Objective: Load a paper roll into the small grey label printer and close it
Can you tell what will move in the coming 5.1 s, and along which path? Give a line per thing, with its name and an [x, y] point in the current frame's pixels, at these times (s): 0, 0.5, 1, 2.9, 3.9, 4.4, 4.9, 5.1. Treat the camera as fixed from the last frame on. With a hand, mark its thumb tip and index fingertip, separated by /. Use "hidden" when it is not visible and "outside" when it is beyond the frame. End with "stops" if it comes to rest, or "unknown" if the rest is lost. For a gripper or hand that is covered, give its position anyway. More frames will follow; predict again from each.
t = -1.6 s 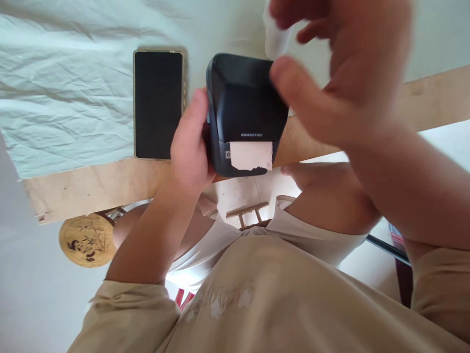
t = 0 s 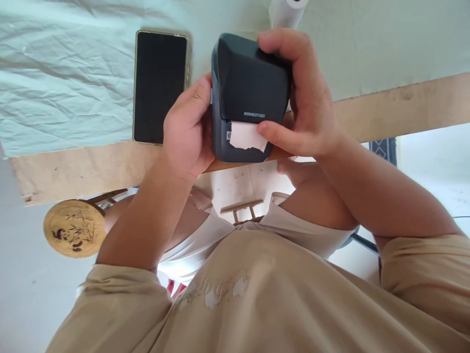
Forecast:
white paper roll with torn end: [248, 136] [254, 98] [255, 103] [353, 23] stops
white paper roll: [286, 13] hidden hidden [310, 78] [341, 31] [292, 54] [255, 70] [251, 83]
left hand: [210, 71]/[242, 78] [226, 77]/[251, 76] [230, 81]/[248, 77] [223, 78]/[238, 72] [223, 77]/[231, 78] [224, 77]/[231, 73] [226, 78]/[236, 63] [226, 78]/[233, 73]
right hand: [265, 129]/[259, 50] [321, 23]/[326, 27] [269, 125]/[264, 93] [304, 82]/[302, 51] [319, 57]/outside unknown

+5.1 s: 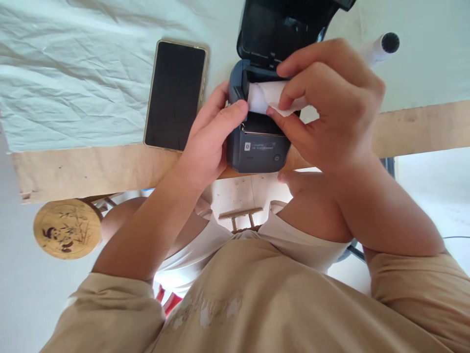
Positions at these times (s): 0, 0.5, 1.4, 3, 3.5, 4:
small grey label printer: [261, 118] [260, 115] [269, 117] [253, 112] [251, 119] [252, 123]
white paper roll: [270, 97] [265, 117] [270, 156] [259, 151] [256, 154] [262, 125]
left hand: [250, 92]/[255, 87] [267, 125]/[260, 91] [259, 154]/[243, 65] [225, 85]/[253, 95] [222, 85]/[253, 110] [249, 94]/[255, 109]
right hand: [280, 106]/[284, 108] [257, 169]/[262, 158] [296, 118]/[284, 65] [281, 142]/[273, 66] [288, 133]/[294, 63] [287, 116]/[278, 97]

